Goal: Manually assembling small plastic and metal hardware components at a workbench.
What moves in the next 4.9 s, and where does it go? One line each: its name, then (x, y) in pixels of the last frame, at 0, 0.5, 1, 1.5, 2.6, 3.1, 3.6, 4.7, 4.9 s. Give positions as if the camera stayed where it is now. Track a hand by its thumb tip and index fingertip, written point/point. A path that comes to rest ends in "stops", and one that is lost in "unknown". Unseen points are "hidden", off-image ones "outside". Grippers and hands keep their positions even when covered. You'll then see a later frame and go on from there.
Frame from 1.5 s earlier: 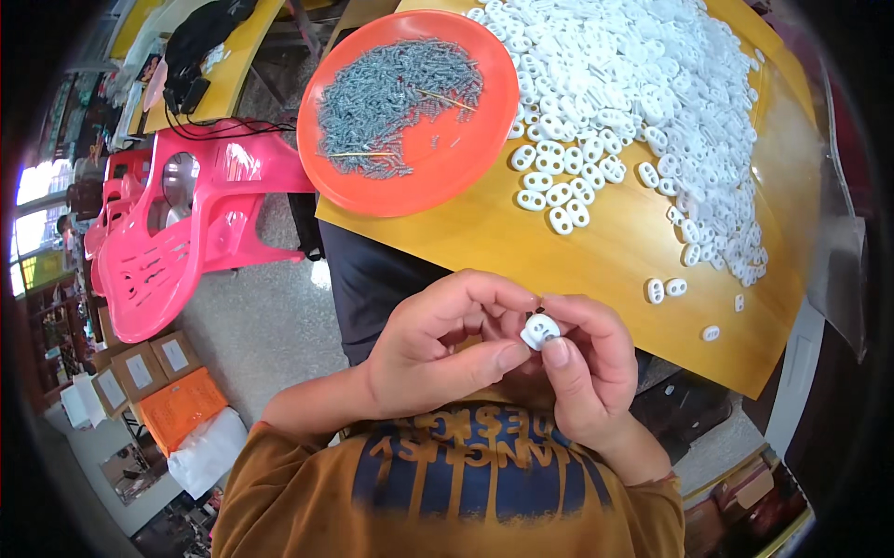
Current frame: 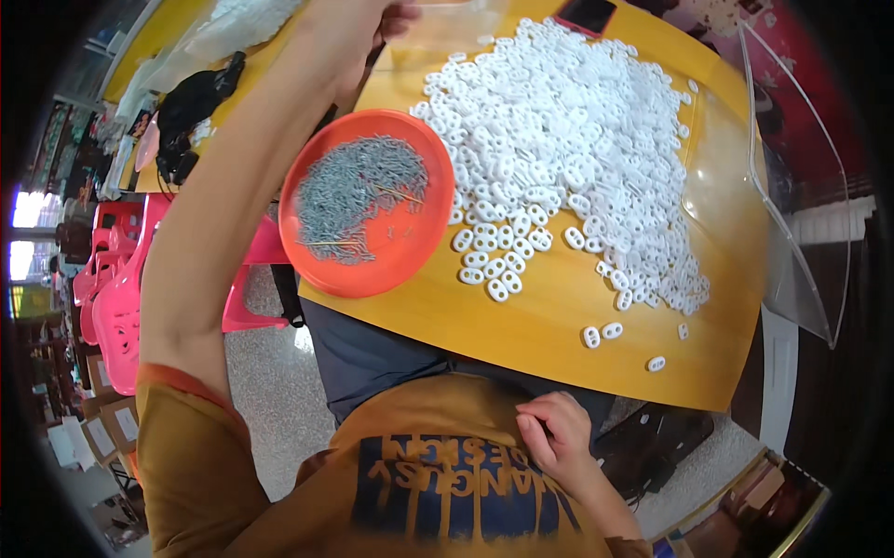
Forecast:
left hand: outside (554, 264)/(557, 240) (568, 294)/(580, 338) (520, 364)/(490, 404) outside outside (200, 520)/outside (249, 494)/(418, 557) (253, 484)/(417, 556)
right hand: (523, 417)/(527, 410) (503, 408)/(508, 403) (510, 399)/(512, 390) (501, 400)/(507, 387) (481, 403)/(487, 387) (489, 400)/(496, 383) (482, 400)/(488, 384) (484, 446)/(485, 429) (485, 437)/(488, 424)

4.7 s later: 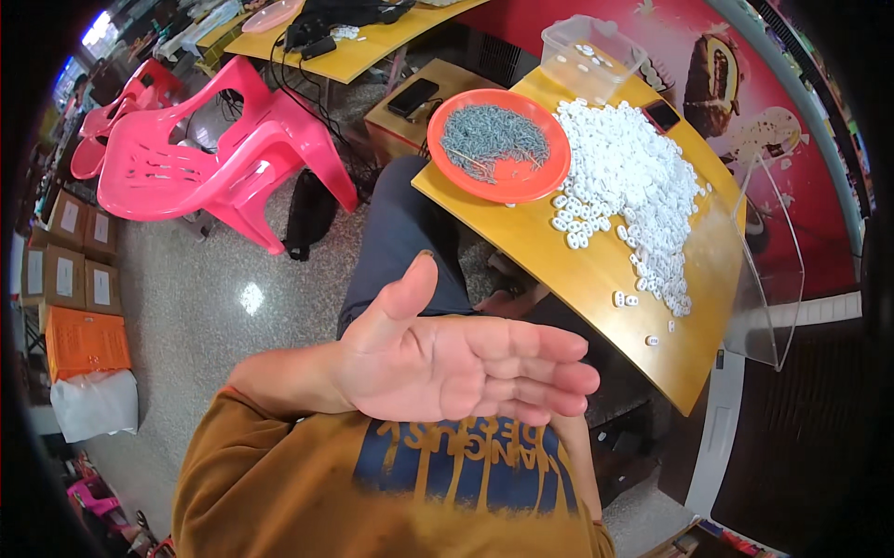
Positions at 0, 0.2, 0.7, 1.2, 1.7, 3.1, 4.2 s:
left hand: (420, 239)/(581, 341) (409, 243)/(568, 355) (442, 279)/(514, 305) (461, 277)/(462, 256) (465, 276)/(460, 260) (371, 65)/(363, 48) (405, 197)/(404, 193)
right hand: (525, 361)/(527, 348) (529, 353)/(529, 346) (530, 345)/(527, 341) (562, 308)/(562, 307) (546, 313)/(552, 303) (538, 309)/(542, 294) (535, 324)/(546, 309)

